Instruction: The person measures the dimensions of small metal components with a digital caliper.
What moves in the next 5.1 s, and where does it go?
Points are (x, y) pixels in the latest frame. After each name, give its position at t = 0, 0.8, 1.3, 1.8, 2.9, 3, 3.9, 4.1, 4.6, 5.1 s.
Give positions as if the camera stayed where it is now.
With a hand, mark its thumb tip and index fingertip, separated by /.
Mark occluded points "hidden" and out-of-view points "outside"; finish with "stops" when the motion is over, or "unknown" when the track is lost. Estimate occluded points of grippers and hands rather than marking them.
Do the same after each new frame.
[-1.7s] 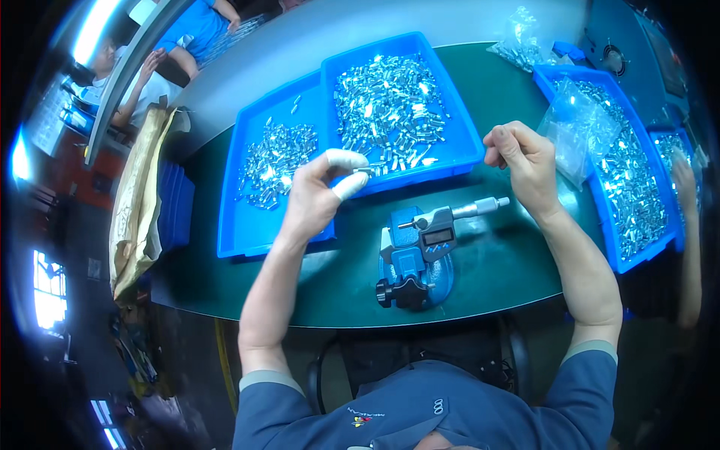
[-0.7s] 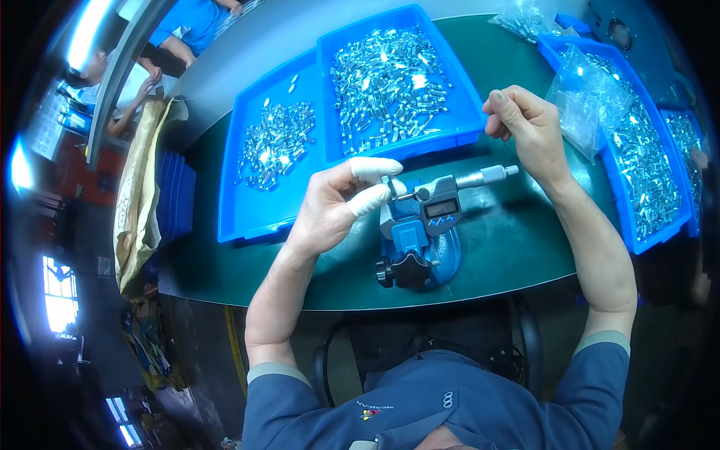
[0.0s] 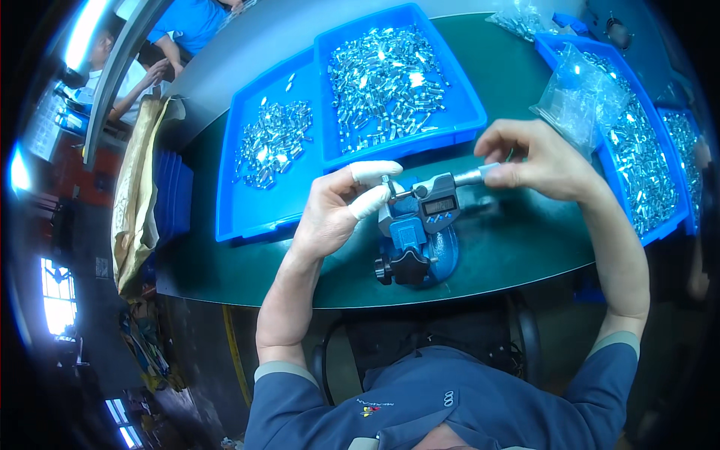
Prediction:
right hand: (489, 181)/(486, 159) (491, 182)/(491, 172) (490, 182)/(490, 172) (487, 174)/(490, 182) (486, 172)/(489, 181) (485, 173)/(488, 182) (487, 170)/(491, 183) (486, 170)/(491, 183) (486, 173)/(486, 182) (484, 173)/(483, 179)

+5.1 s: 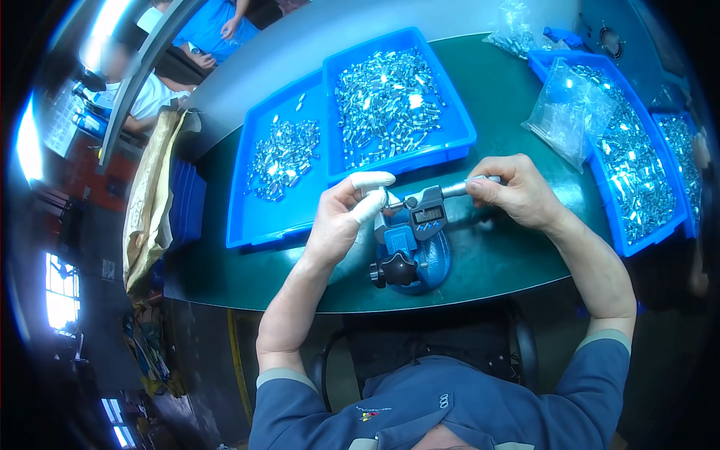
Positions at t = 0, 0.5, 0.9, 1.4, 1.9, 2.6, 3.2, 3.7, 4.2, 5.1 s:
small silver metal component: hidden hidden hidden (366, 150) (373, 192) (383, 198) stops
left hand: (385, 195)/(389, 180) (328, 138)/(322, 119) (371, 161)/(370, 146) (370, 157)/(369, 146) (372, 197)/(372, 177) (380, 203)/(391, 181) (381, 206)/(393, 185) (380, 203)/(390, 174) (382, 199)/(389, 173) (383, 200)/(387, 186)

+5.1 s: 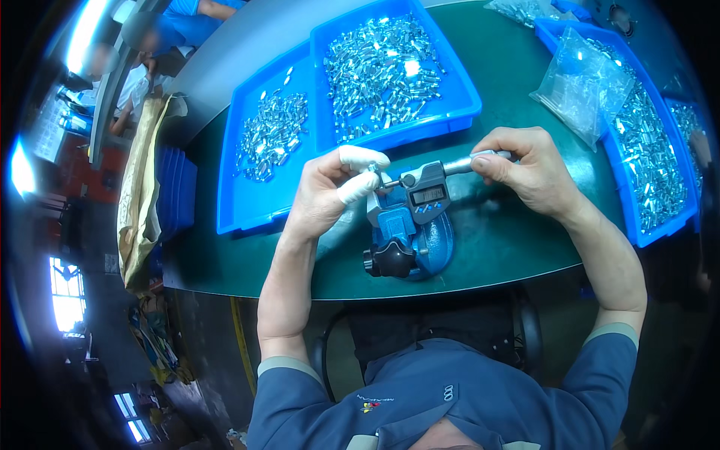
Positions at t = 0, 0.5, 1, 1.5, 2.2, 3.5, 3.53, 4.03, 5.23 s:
small silver metal component: hidden hidden hidden hidden hidden (360, 157) (361, 158) (367, 162) (381, 172)
left hand: (377, 178)/(381, 162) (373, 172)/(383, 161) (372, 172)/(384, 158) (305, 130)/(297, 115) (361, 131)/(355, 116) (352, 161)/(358, 149) (352, 162)/(358, 151) (363, 164)/(369, 149) (374, 165)/(374, 151)

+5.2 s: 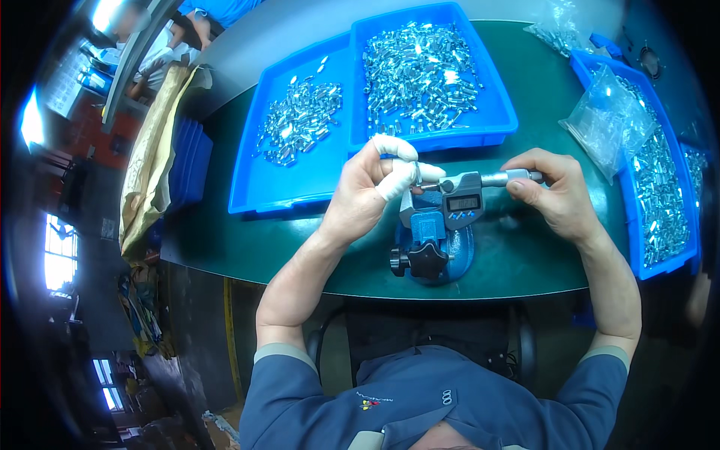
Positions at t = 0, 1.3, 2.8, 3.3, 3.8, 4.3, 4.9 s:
left hand: (410, 166)/(412, 152) (411, 167)/(418, 150) (409, 169)/(419, 155) (408, 168)/(413, 150) (369, 112)/(363, 95) (396, 122)/(391, 107) (410, 176)/(411, 157)

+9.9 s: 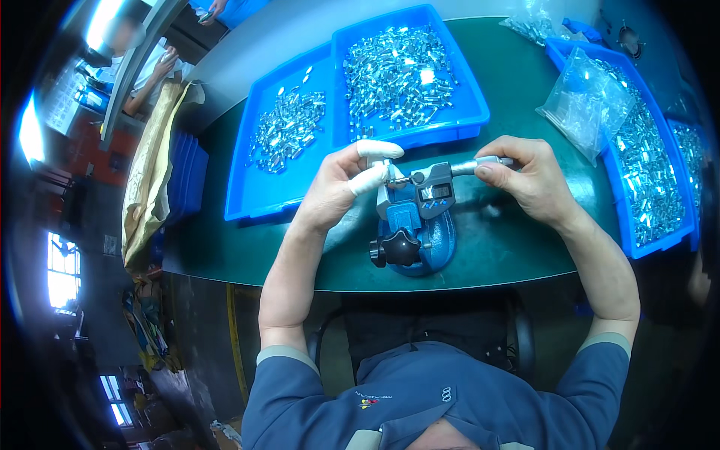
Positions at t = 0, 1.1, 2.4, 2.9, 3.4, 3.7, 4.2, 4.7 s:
left hand: (388, 167)/(397, 151) (383, 119)/(383, 109) (391, 135)/(388, 118) (383, 118)/(389, 99) (384, 183)/(388, 156) (385, 184)/(387, 156) (384, 177)/(389, 156) (385, 171)/(395, 155)

